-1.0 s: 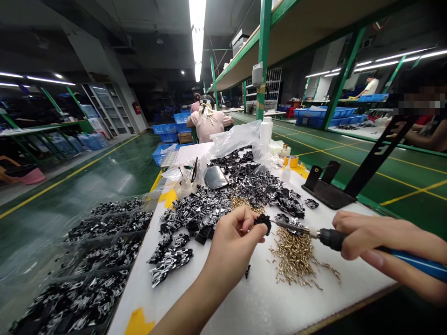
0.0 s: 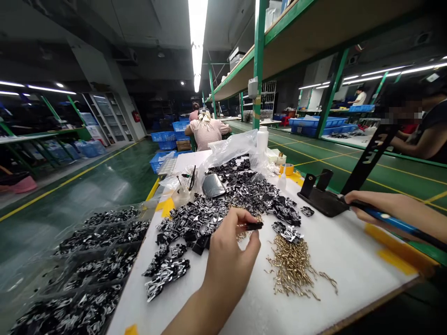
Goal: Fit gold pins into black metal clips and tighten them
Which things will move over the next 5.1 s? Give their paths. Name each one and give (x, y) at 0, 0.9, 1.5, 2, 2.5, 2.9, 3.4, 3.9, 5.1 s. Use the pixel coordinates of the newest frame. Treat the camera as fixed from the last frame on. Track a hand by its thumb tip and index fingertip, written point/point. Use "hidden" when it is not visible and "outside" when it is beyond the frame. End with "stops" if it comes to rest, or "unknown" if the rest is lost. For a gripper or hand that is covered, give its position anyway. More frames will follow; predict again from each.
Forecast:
blue-handled soldering iron: (374, 212) (343, 205) stops
black metal clip: (254, 225) (257, 235) hidden hidden hidden hidden hidden hidden hidden
black metal clip: hidden hidden hidden hidden hidden hidden hidden (269, 204) (236, 216)
left hand: (254, 233)/(255, 226) (258, 242)/(266, 231) (167, 249)/(180, 249) (197, 229)/(193, 232) (254, 224)/(254, 222) (250, 220)/(249, 215) (250, 222)/(250, 219) (253, 221)/(254, 216) (242, 219)/(237, 204)
right hand: (357, 204)/(345, 204) (309, 180)/(312, 178) (275, 193)/(274, 192) (274, 209)/(272, 206) (273, 212)/(270, 207) (274, 214)/(270, 207) (272, 217)/(274, 212) (270, 213)/(268, 205) (244, 239)/(245, 241)

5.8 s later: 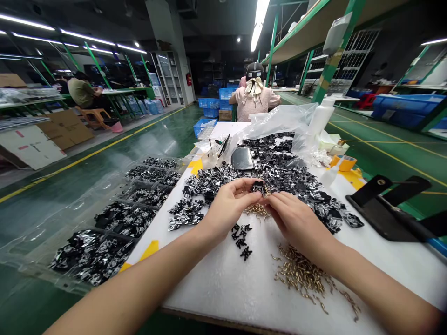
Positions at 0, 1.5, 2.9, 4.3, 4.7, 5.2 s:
black metal clip: (258, 188) (265, 194) (264, 233) (279, 314) (274, 209) (273, 205)
small gold pin: hidden (281, 208) (272, 220) (288, 203) (281, 207) hidden
left hand: (265, 194)/(265, 183) (271, 199)/(273, 188) (266, 224)/(268, 224) (308, 320)/(296, 292) (280, 217)/(280, 204) (284, 212)/(279, 200)
right hand: (271, 208)/(262, 209) (287, 211)/(283, 210) (284, 219)/(278, 225) (293, 203)/(290, 202) (288, 212)/(288, 212) (286, 210)/(282, 211)

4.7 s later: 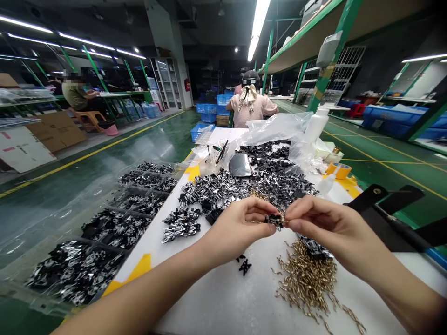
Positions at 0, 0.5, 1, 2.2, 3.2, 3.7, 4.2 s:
black metal clip: (275, 221) (274, 217) (278, 217) (284, 223) (285, 217) (282, 216) (284, 221)
left hand: (282, 230)/(282, 215) (286, 225)/(280, 211) (276, 213)/(283, 206) (281, 223)/(290, 212) (285, 219)/(283, 203) (282, 221)/(285, 209) (280, 227)/(291, 222)
right hand: (290, 225)/(290, 225) (288, 222)/(284, 224) (286, 215)/(288, 217) (292, 219)/(290, 218) (295, 224)/(286, 216) (291, 226)/(284, 215) (309, 233)/(295, 229)

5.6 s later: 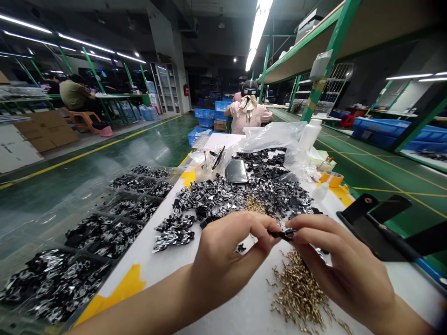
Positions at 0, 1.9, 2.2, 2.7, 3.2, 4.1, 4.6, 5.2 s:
blue-handled soldering iron: (408, 253) outside outside hidden outside outside (435, 274) (435, 274)
black metal clip: (283, 234) (278, 234) (275, 237) (276, 240) (274, 239) (274, 238) (268, 228) (271, 226)
left hand: (273, 242)/(274, 256) (278, 240)/(278, 228) (278, 243)/(278, 233) (281, 247)/(278, 236) (280, 248)/(277, 237) (281, 238)/(278, 234) (273, 221)/(276, 225) (272, 220)/(273, 218)
right hand: (306, 246)/(295, 245) outside/(435, 283) outside/(434, 317) (417, 331)/outside (406, 322)/(392, 334) outside/(439, 270) (396, 283)/(383, 276) (332, 309)/(336, 320)

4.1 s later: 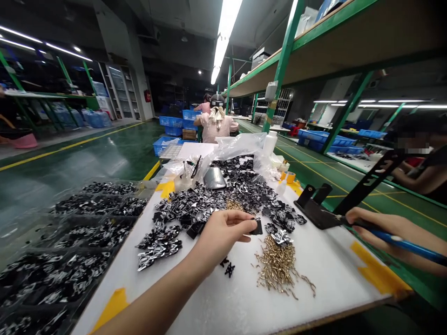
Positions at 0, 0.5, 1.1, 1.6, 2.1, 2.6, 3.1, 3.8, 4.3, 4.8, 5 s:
blue-handled soldering iron: (381, 234) (341, 223) stops
black metal clip: (256, 226) (250, 219) (252, 218) (249, 218) (245, 214) (243, 210) (242, 213) (255, 222) (256, 223) stops
left hand: (261, 224)/(258, 223) (254, 213)/(256, 216) (252, 212)/(253, 212) (253, 211)/(249, 215) (247, 214)/(242, 205) (244, 210)/(242, 202) (249, 217)/(245, 205) (257, 227)/(258, 217) (260, 228)/(259, 221) (262, 231)/(262, 220) (263, 231)/(263, 221)
right hand: (355, 228)/(349, 225) (332, 241)/(326, 239) (300, 272)/(303, 280) (304, 275)/(311, 289) (261, 227)/(262, 230) (267, 232)/(270, 236) (272, 222)/(268, 222) (270, 227)/(267, 226) (269, 229)/(263, 229) (268, 223)/(266, 226) (266, 221)/(267, 222)

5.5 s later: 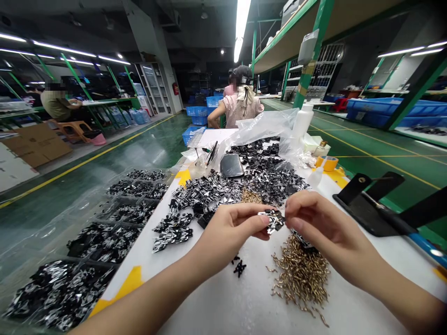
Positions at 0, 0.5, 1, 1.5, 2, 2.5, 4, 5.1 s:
black metal clip: (274, 221) (275, 221) (272, 221) (271, 223) (277, 225) (273, 224) (281, 238) (280, 251)
left hand: (274, 219)/(281, 212) (273, 221)/(278, 215) (276, 231)/(278, 211) (271, 234)/(280, 213) (272, 235)/(284, 213) (273, 238)/(282, 217) (272, 249)/(272, 264) (277, 262)/(267, 283)
right hand: (293, 222)/(288, 219) (292, 227)/(282, 224) (291, 231)/(280, 225) (291, 232)/(281, 230) (294, 234)/(284, 222) (295, 235)/(278, 232) (292, 244)/(287, 230) (301, 250)/(290, 250)

